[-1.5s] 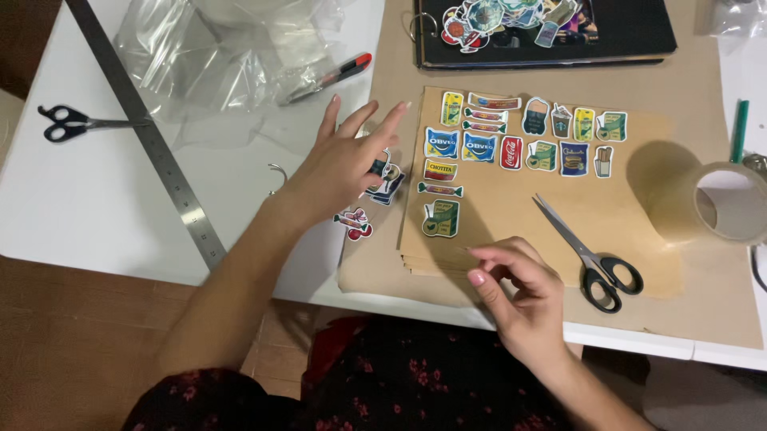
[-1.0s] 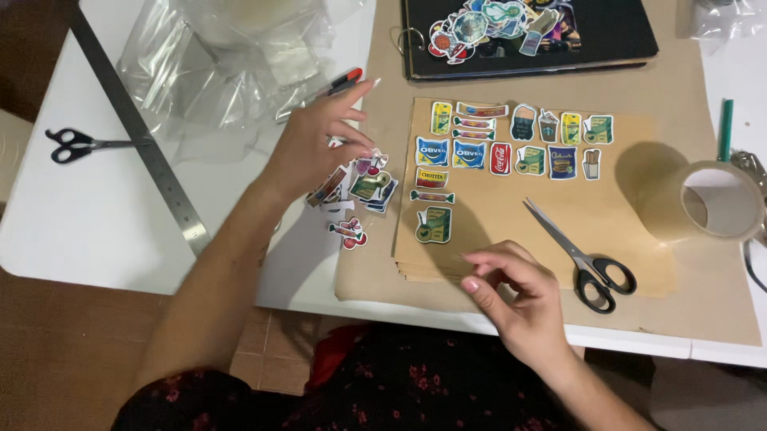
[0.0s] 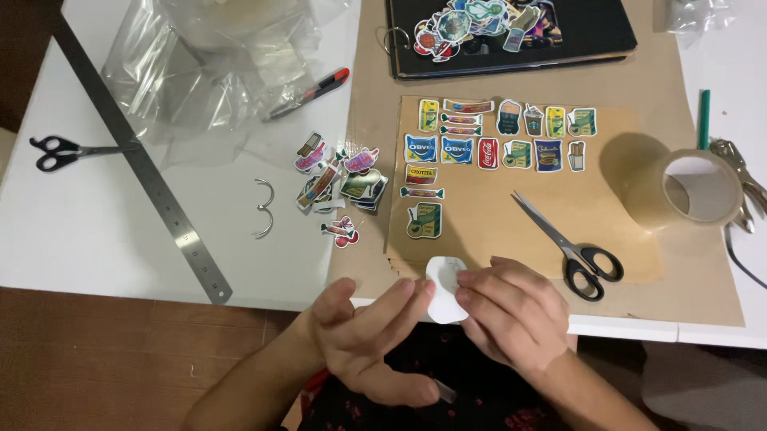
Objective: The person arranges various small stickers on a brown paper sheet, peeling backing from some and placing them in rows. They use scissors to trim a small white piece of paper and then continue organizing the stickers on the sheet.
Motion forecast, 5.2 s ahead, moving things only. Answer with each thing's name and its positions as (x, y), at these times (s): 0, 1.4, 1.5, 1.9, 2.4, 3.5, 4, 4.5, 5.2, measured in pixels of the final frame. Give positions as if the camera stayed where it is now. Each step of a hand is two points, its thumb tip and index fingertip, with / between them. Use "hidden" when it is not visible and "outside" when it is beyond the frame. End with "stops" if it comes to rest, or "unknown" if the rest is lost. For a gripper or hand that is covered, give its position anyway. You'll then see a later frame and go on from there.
dark teal snack sticker: (447, 290) (467, 192) (465, 191) (461, 186) stops
left hand: (433, 379)/(431, 391) (442, 258)/(408, 187) (442, 259)/(406, 186) (441, 258)/(403, 186) (439, 258)/(404, 189) (333, 271)/(297, 178) (316, 292)/(314, 180) (317, 318)/(316, 210) (334, 225)/(292, 178)
right hand: (460, 316)/(463, 288) (476, 189)/(481, 163) (478, 188)/(480, 161) (470, 182)/(477, 159) (469, 183)/(477, 158) (424, 206)/(415, 187) (396, 256)/(392, 235) (391, 282)/(379, 268) (400, 277)/(397, 270)

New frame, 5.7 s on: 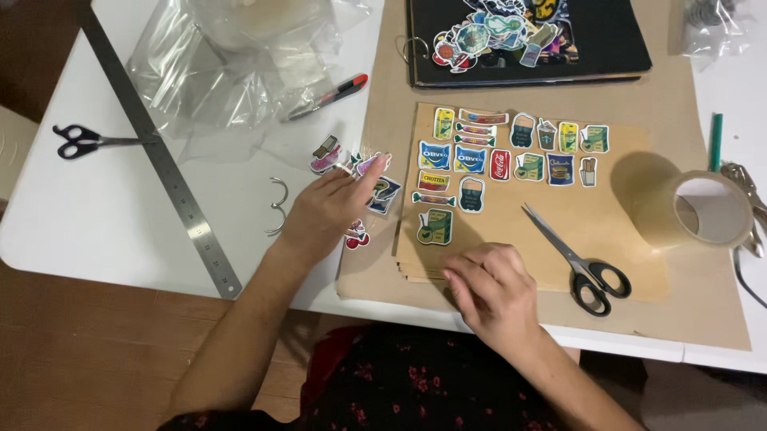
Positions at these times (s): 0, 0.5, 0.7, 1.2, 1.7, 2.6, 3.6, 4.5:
purple Cadbury sticker: (383, 196) (393, 197) (389, 183) (396, 204) (429, 247) (458, 293) (471, 231) (469, 232)
left hand: (360, 190)/(382, 162) (362, 206)/(393, 173) (387, 204)/(409, 177) (377, 211)/(337, 153) (416, 259)/(376, 196) (445, 350)/(452, 342) (462, 284)/(456, 232) (437, 307)/(442, 230)
right hand: (447, 271)/(443, 263) (452, 267)/(448, 260) (452, 269)/(449, 262) (453, 275)/(447, 257) (433, 269)/(428, 256) (462, 311)/(463, 295) (482, 227)/(495, 208) (472, 249)/(474, 233)

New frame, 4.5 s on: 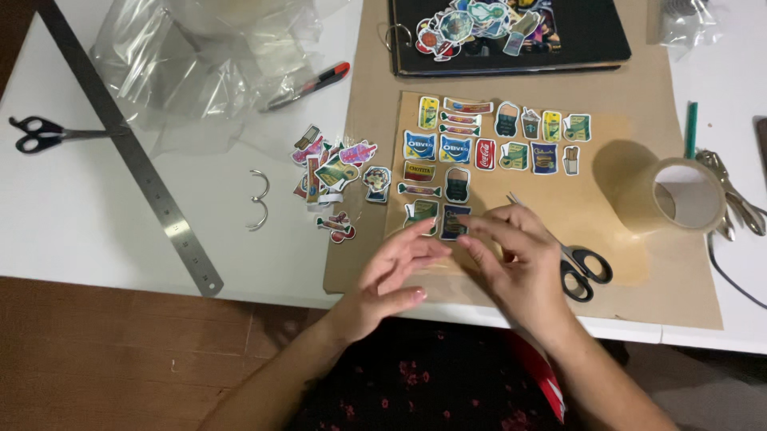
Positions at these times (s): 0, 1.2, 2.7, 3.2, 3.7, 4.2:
blue and white milk sticker: hidden hidden (404, 200) (450, 281) (452, 309) (461, 318)
left hand: (425, 298)/(430, 220) (411, 274)/(411, 226) (391, 221)/(389, 220) (434, 295)/(439, 282) (436, 317)/(440, 313) (435, 329)/(447, 320)
right hand: (460, 238)/(461, 222) (461, 263)/(459, 262) (463, 272)/(464, 229) (455, 293)/(465, 267) (464, 314)/(482, 298) (472, 316)/(464, 308)

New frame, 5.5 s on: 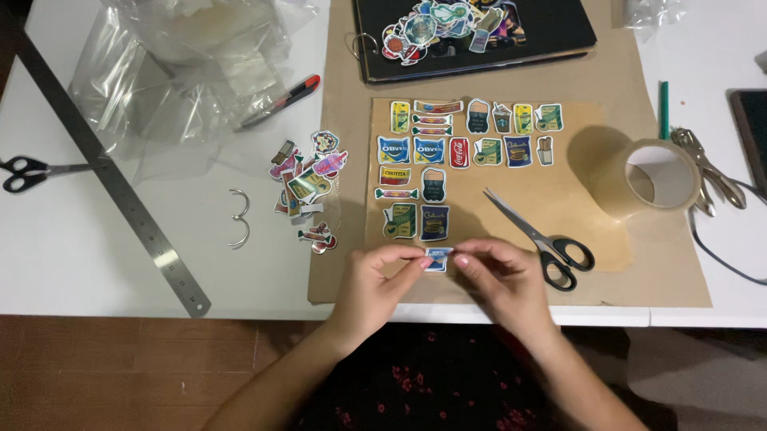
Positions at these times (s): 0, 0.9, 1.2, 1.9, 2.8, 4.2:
blue and white milk sticker: (437, 259) (467, 192) (465, 189) (460, 188) hidden (462, 190)
large black-handled scissors: (542, 243) (542, 243) (542, 243) (542, 243) (595, 219) (572, 245)
left hand: (428, 261)/(431, 253) (452, 238)/(445, 208) (450, 246)/(431, 206) (450, 249)/(430, 207) (506, 181)/(496, 134) (630, 236)/(662, 175)
right hand: (446, 265)/(450, 248) (470, 195)/(476, 179) (469, 192)/(477, 171) (461, 193)/(479, 173) (547, 216)/(556, 199) (697, 219)/(709, 203)

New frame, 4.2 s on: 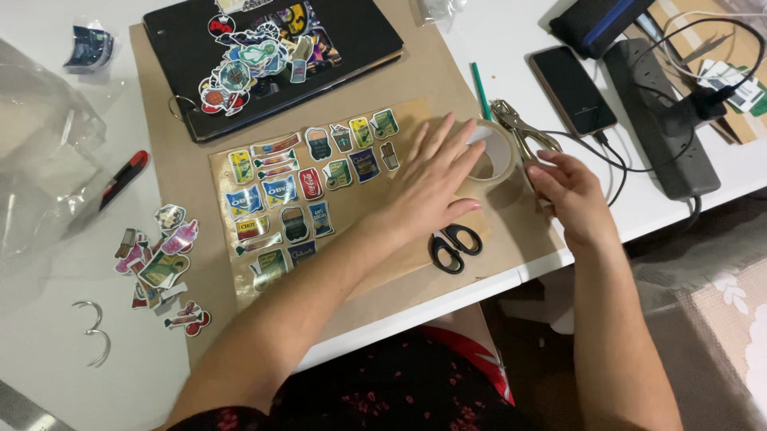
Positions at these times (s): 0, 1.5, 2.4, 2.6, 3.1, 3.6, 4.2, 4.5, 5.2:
large black-handled scissors: (439, 231) (437, 220) (390, 358) (381, 355) (380, 360) (385, 354) (388, 330) (424, 325) (384, 332)
strip of clear tape: hidden (310, 303) (323, 323) (324, 316) (331, 322) (330, 322) (327, 310) (308, 298) (310, 339)
left hand: (481, 206)/(484, 146) (275, 312)/(289, 308) (307, 336)/(312, 331) (308, 327)/(322, 308) (316, 328)/(325, 319) (316, 328)/(325, 319) (319, 310)/(287, 250) (304, 309)/(243, 243) (313, 320)/(191, 387)
right hand: (529, 172)/(537, 154) (442, 254)/(437, 215) outside/(375, 376) outside/(366, 375) (348, 429)/(362, 379) (347, 407)/(368, 369) (375, 350)/(382, 320) (395, 346)/(417, 339) (339, 339)/(358, 344)

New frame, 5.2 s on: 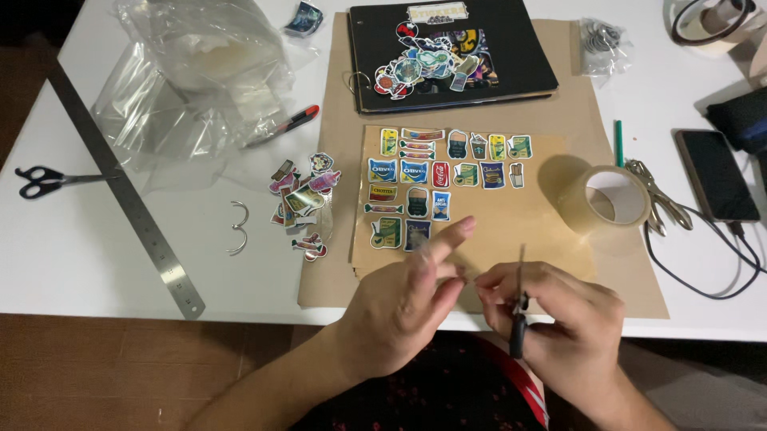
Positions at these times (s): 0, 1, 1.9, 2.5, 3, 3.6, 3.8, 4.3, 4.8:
large black-handled scissors: (520, 305) (522, 277) (513, 311) (504, 316) (476, 341) (522, 288) (529, 279) (493, 334) (472, 339)
strip of clear tape: (469, 281) (459, 292) (458, 302) (463, 289) (458, 288) (466, 285) (469, 278) (461, 267) (458, 271)
left hand: (458, 274)/(431, 259) (451, 300)/(385, 254) (450, 311)/(440, 215) (456, 292)/(433, 212) (448, 287)/(428, 219) (454, 296)/(422, 205) (458, 291)/(420, 203) (448, 272)/(418, 197) (453, 275)/(420, 199)
right hand: (479, 296)/(498, 305) (471, 303)/(492, 296) (468, 312)/(483, 306) (469, 302)/(477, 306) (474, 322)/(464, 313) (477, 294)/(494, 292) (484, 288)/(502, 283) (454, 373)/(468, 341) (434, 371)/(451, 343)

